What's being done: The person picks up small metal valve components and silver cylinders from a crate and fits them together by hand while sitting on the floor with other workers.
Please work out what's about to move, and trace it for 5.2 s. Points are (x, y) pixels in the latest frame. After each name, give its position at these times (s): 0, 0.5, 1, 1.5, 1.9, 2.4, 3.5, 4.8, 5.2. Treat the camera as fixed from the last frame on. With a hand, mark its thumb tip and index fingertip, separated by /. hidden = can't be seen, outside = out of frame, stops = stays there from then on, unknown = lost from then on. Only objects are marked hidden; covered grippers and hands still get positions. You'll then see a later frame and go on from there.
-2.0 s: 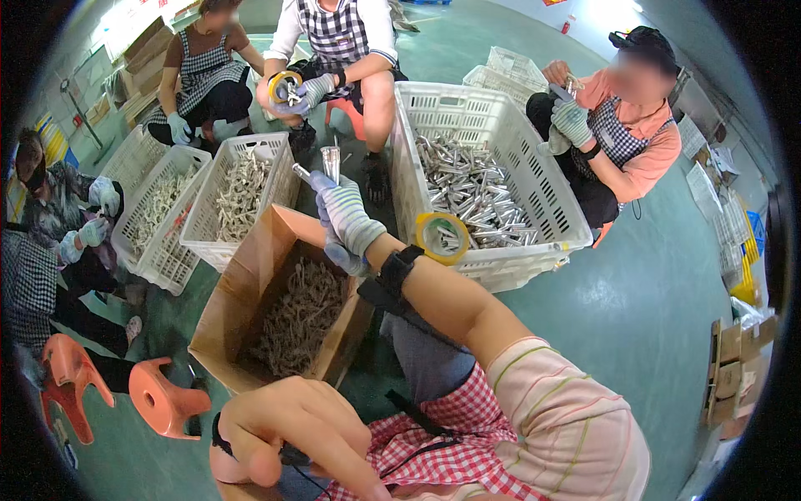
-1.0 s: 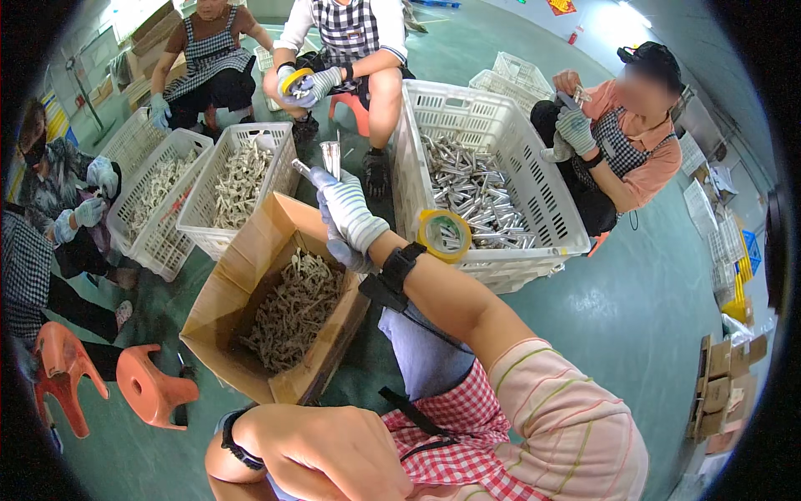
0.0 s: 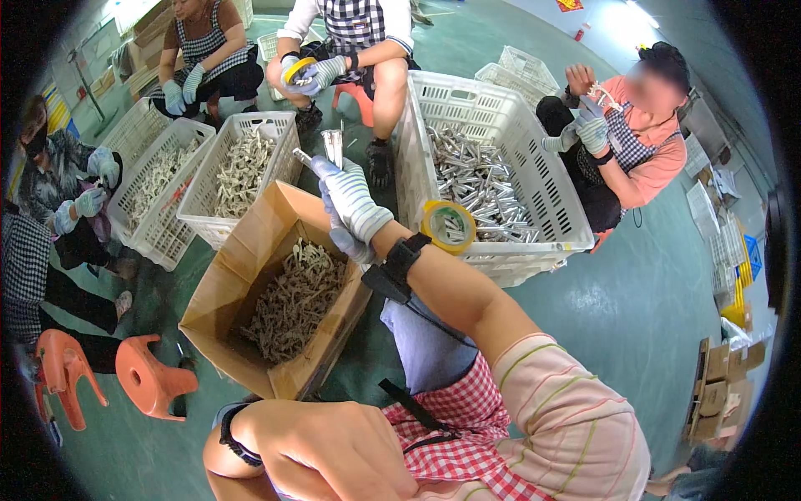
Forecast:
silver metal cylinder: (305, 159) (303, 157) (282, 164) (248, 205) (239, 237) (232, 248) stops
pair of silver metal cylinders: (333, 149) (333, 148) (309, 156) (276, 185) (259, 214) (250, 227) (248, 239) stops
loose striped work glove: (345, 235) (348, 235) (329, 249) (331, 289) (332, 296) stops
left hand: outside (382, 492)/outside (280, 276)/(294, 270) (262, 266)/(263, 246) (229, 258)/(246, 241) (229, 261)/(240, 252) (235, 264)/(240, 259) stops
right hand: (318, 157)/(324, 167) (318, 157)/(324, 169) (293, 170)/(288, 176) (268, 203)/(274, 221) (257, 237)/(258, 246) (251, 252)/(254, 254) (251, 259)/(264, 270) stops

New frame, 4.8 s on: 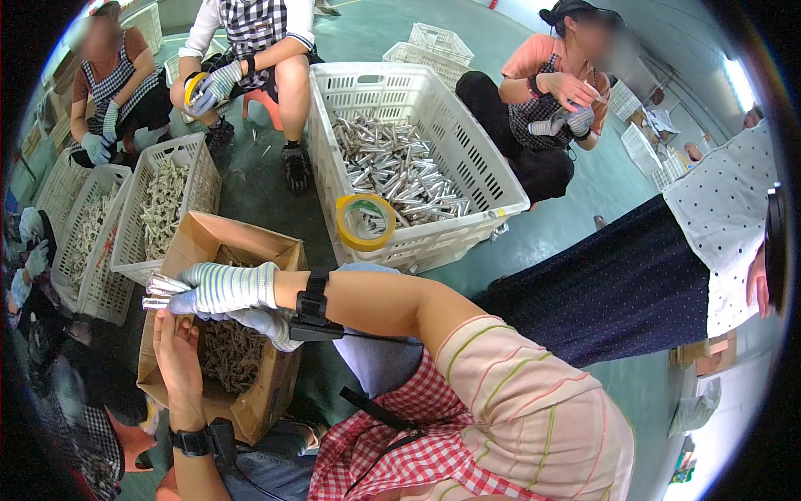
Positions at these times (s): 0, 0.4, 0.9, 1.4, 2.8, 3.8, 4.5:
pair of silver metal cylinders: (168, 287) (168, 286) (167, 287) (167, 289) (167, 292) (176, 270) (177, 276)
right hand: (174, 306)/(191, 311) (174, 307)/(190, 310) (174, 309)/(185, 310) (174, 311)/(186, 310) (177, 314)/(188, 312) (179, 290)/(188, 301) (181, 293)/(180, 291)

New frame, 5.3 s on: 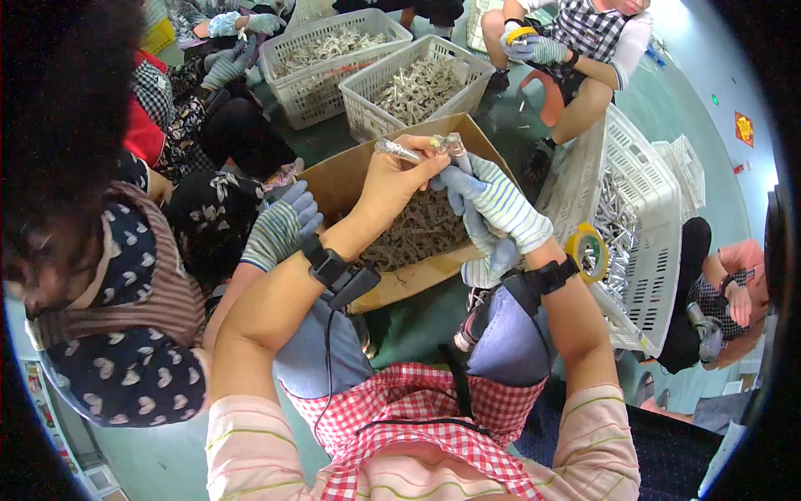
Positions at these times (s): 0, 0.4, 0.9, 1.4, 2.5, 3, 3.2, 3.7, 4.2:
silver metal cylinder: (400, 153) (401, 149) (405, 148) (432, 151) (444, 162) (446, 164) (446, 158) (452, 166) (439, 161)
pair of silver metal cylinders: (453, 152) (458, 145) (460, 142) (490, 133) (510, 140) (503, 144) (501, 141) (488, 154) (476, 142)
loose striped work glove: (487, 245) (488, 242) (486, 244) (486, 239) (502, 238) (502, 241) (502, 238) (497, 241) (487, 232)
left hand: (447, 156)/(442, 151) (446, 158)/(435, 154) (446, 154)/(442, 144) (445, 160)/(444, 149) (447, 171)/(450, 157) (447, 173)/(450, 161) (449, 170)/(452, 158) (459, 174)/(457, 169) (449, 161)/(454, 156)
right hand: (448, 166)/(438, 170) (461, 159)/(451, 172) (463, 156)/(450, 157) (489, 139)/(477, 132) (511, 138)/(492, 139) (506, 145)/(487, 148) (502, 144)/(486, 151) (485, 162)/(473, 178) (475, 153)/(471, 165)

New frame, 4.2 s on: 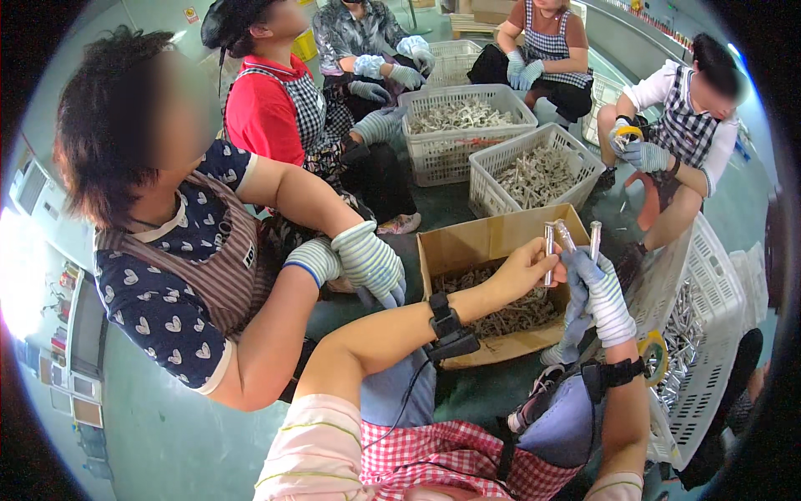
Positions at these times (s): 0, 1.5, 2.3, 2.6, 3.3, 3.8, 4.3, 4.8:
silver metal cylinder: (548, 253) (541, 246) (539, 231) (540, 237) (540, 237) (542, 240) stops
left hand: (556, 255)/(560, 251) (549, 242)/(558, 238) (549, 233)/(564, 233) (539, 222)/(548, 234) (539, 224)/(548, 233) (541, 226)/(553, 235) (544, 231)/(555, 238) (545, 232)/(553, 240)

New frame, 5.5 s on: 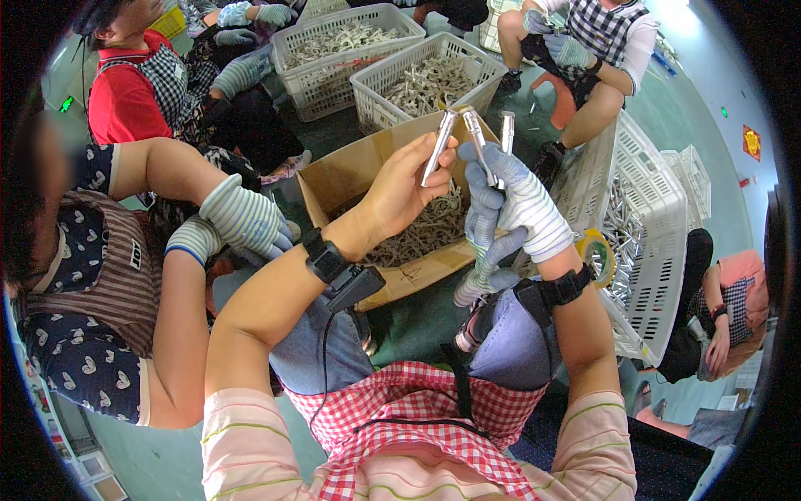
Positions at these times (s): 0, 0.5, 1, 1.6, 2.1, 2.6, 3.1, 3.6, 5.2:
right hand: (491, 146)/(477, 163) (496, 145)/(468, 159) (499, 144)/(470, 156) (491, 152)/(466, 161) (492, 154)/(467, 164) (497, 152)/(471, 161) (496, 150)/(475, 165) (495, 149)/(480, 171) (497, 147)/(486, 177)

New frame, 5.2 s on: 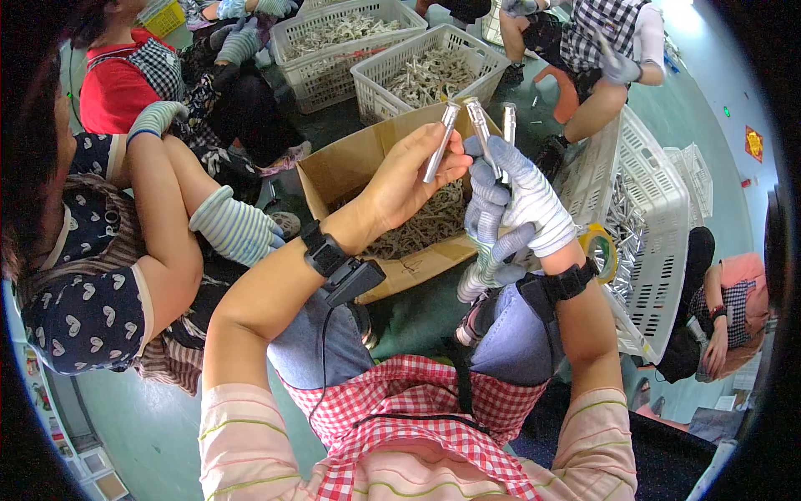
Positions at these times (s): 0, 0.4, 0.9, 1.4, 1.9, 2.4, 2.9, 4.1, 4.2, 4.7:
silver metal cylinder: (442, 143) (440, 146) (446, 146) (450, 150) (445, 137) (448, 141) (466, 169) (447, 118) (451, 122) (439, 125)
pair of silver metal cylinders: (496, 134) (494, 138) (496, 134) (501, 133) (533, 121) (549, 119) (539, 127) (551, 128) stops
loose striped work glove: (492, 240) (488, 241) (488, 242) (490, 240) (495, 231) (509, 229) (493, 226) (428, 203) stops
left hand: (434, 122)/(455, 136) (434, 127)/(454, 137) (445, 140)/(449, 138) (452, 147)/(450, 142) (444, 134)/(455, 132) (437, 124)/(459, 134) (464, 168)/(469, 179) (432, 122)/(444, 116) stops
right hand: (500, 139)/(490, 169) (498, 139)/(485, 168) (501, 141)/(476, 156) (506, 141)/(483, 159) (536, 129)/(504, 131) (546, 120)/(536, 143) (534, 136)/(495, 132) (554, 121)/(537, 118) (556, 120)/(539, 117) (552, 119)/(533, 113)

